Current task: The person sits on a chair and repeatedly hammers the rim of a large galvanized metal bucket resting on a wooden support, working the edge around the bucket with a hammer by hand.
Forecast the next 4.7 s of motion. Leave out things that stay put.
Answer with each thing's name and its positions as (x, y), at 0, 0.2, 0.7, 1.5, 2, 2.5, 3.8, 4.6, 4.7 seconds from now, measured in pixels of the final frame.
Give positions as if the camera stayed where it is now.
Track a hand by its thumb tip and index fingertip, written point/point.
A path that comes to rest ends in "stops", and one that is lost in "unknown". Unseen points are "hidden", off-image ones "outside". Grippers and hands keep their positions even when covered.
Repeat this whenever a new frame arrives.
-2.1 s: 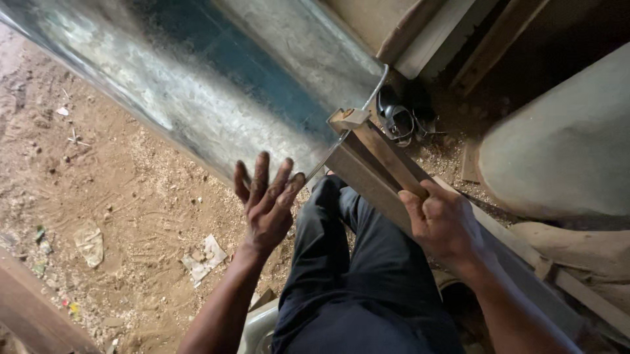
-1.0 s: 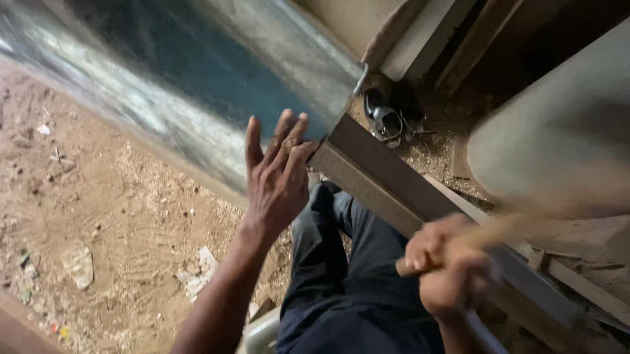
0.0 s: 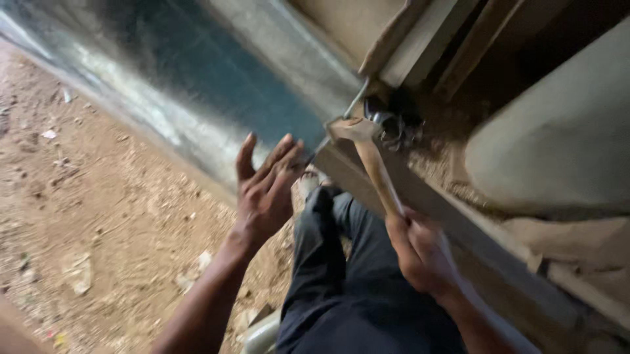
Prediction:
wooden-handled hammer: (376, 172) (547, 249) (385, 152) (397, 129) (517, 131) (376, 141) (509, 155) (393, 157) (477, 201)
large curved galvanized metal bucket body: (187, 74) (201, 85) (193, 70) (198, 66) (210, 79) (205, 70) (205, 88) (196, 86) (200, 86)
left hand: (287, 168)/(302, 163) (292, 165)/(296, 171) (281, 169)/(289, 176) (281, 170)/(292, 175) (283, 169)/(292, 174) (284, 168)/(291, 174) (283, 172)/(295, 172) (289, 159)/(287, 166) (297, 153)/(293, 146)
right hand: (397, 224)/(396, 233) (491, 232)/(464, 235) (438, 196)/(434, 202) (435, 181)/(432, 182) (451, 181)/(442, 196) (417, 180)/(420, 187) (440, 193)/(431, 201) (401, 206)/(393, 221) (437, 220)/(411, 218)

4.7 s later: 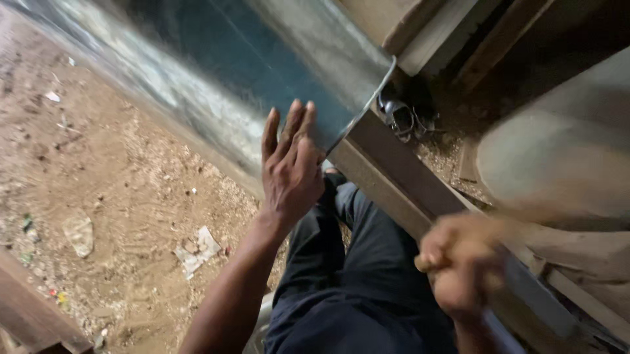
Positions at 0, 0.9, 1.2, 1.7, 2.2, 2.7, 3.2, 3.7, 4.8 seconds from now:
wooden-handled hammer: (517, 218) (410, 168) (614, 245) (429, 136) (529, 135) (414, 148) (455, 138) (413, 149) (442, 163)
large curved galvanized metal bucket body: (217, 61) (212, 57) (222, 60) (221, 45) (229, 59) (227, 54) (223, 51) (227, 58) (246, 55)
left hand: (317, 144)/(313, 136) (322, 151)/(318, 151) (328, 153)/(320, 147) (330, 156)/(320, 132) (317, 155)/(316, 147) (318, 158)/(316, 168) (323, 156)/(319, 142) (319, 155)/(320, 150) (330, 190)/(353, 183)
right hand: (468, 235)/(436, 228) (438, 223)/(435, 225) (528, 229)/(504, 228) (470, 198)/(468, 201) (495, 202)/(484, 217) (463, 200)/(460, 210) (482, 194)/(464, 205) (441, 191)/(445, 192) (437, 208)/(436, 224)

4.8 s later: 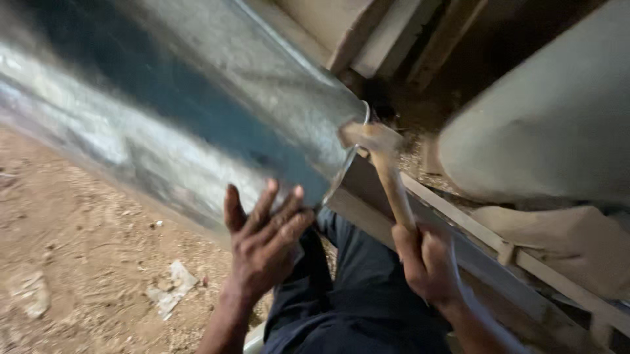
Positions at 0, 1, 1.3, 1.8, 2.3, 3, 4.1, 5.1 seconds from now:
wooden-handled hammer: (390, 180) (337, 161) (358, 162) (535, 271) (436, 225) (530, 283) (437, 181) (511, 163)
large curved galvanized metal bucket body: (182, 103) (134, 84) (145, 94) (160, 108) (166, 101) (178, 106) (187, 111) (192, 122)
left hand: (287, 221)/(308, 214) (269, 130)/(267, 123) (268, 148)/(270, 145) (284, 155)/(287, 163) (285, 166)/(283, 176) (267, 191)/(273, 211) (267, 214)/(271, 232) (266, 217)/(267, 229)
right hand: (390, 223)/(392, 238) (343, 212)/(358, 231) (363, 219)/(360, 233) (467, 256)/(435, 252) (386, 244)/(385, 250) (455, 266)/(431, 262) (423, 243)/(430, 244) (439, 206)/(432, 216)

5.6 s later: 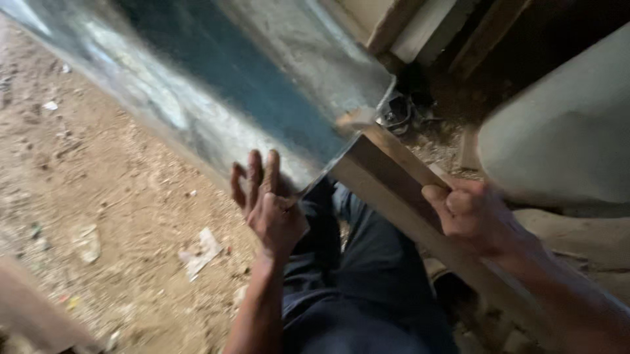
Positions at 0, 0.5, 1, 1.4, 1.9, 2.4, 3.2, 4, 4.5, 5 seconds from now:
wooden-handled hammer: (399, 153) (534, 118) (438, 151) (401, 155) (484, 124) (544, 165) (393, 162) (406, 149) (402, 160) (398, 233)
large curved galvanized metal bucket body: (212, 77) (218, 84) (213, 86) (208, 81) (215, 88) (212, 90) (205, 93) (204, 89) (201, 86) (197, 77)
left hand: (281, 181)/(282, 187) (282, 179)/(282, 196) (281, 185)/(286, 194) (281, 183)/(287, 183) (288, 174)/(293, 192) (294, 175)/(297, 184) (294, 168)/(299, 180) (303, 172)/(301, 185) (303, 173)/(303, 176) (304, 175)/(311, 181)
right hand: (443, 195)/(436, 192) (503, 194)/(482, 218) (447, 205)/(448, 212) (437, 203)/(440, 206) (473, 204)/(461, 209) (452, 219)/(455, 230) (434, 209)/(440, 220) (438, 196)/(444, 206) (431, 208)/(440, 220) (422, 235)/(397, 266)

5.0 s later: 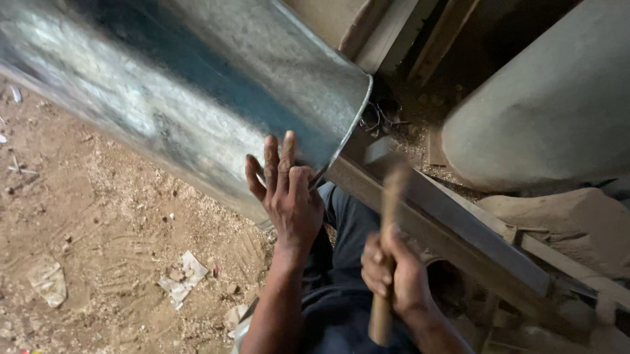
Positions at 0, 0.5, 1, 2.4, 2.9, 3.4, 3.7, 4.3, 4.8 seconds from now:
wooden-handled hammer: (390, 216) (375, 214) (346, 210) (352, 199) (332, 186) (341, 173) (401, 153) (418, 136) (382, 124)
large curved galvanized metal bucket body: (192, 84) (191, 89) (190, 92) (148, 55) (139, 53) (148, 48) (152, 51) (149, 54) (159, 58)
left hand: (299, 171)/(306, 176) (302, 170)/(307, 176) (282, 200)/(297, 190) (257, 154)/(274, 137) (257, 152)/(277, 131) (264, 148)/(285, 132) (270, 150)/(284, 136) (260, 150)/(278, 138) (261, 156)/(276, 143)
right hand: (411, 215)/(393, 246) (366, 230)/(354, 246) (335, 224)/(324, 249) (338, 188)/(331, 213) (328, 194)/(307, 219) (341, 194)/(327, 222) (396, 199)/(384, 211) (379, 185)/(377, 195) (418, 184)/(408, 180)

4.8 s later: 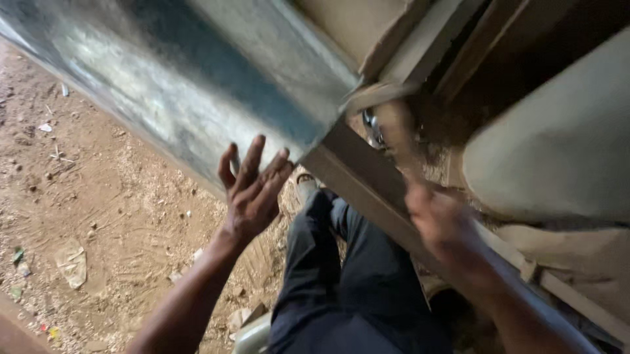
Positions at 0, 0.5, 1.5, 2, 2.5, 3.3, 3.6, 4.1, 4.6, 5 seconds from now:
wooden-handled hammer: (404, 148) (567, 182) (386, 130) (540, 147) (378, 144) (404, 122) (381, 136) (526, 151) (375, 145) (378, 133)
large curved galvanized metal bucket body: (187, 71) (206, 77) (202, 66) (211, 84) (205, 77) (209, 76) (209, 78) (218, 87) (212, 79) (205, 79)
left hand: (277, 171)/(292, 159) (280, 176)/(293, 169) (281, 179)/(291, 172) (283, 179)/(289, 172) (283, 177)/(287, 173) (280, 185)/(292, 172) (280, 179)/(290, 170) (287, 178)/(295, 170) (282, 180)/(294, 169) (279, 176)/(293, 166)
right hand: (438, 215)/(428, 208) (489, 214)/(481, 211) (423, 185)/(427, 190) (437, 180)/(439, 182) (430, 188)/(425, 191) (426, 172)/(428, 191) (429, 184)/(423, 188) (484, 183)/(467, 200) (420, 178)/(421, 192) (403, 184)/(417, 197)

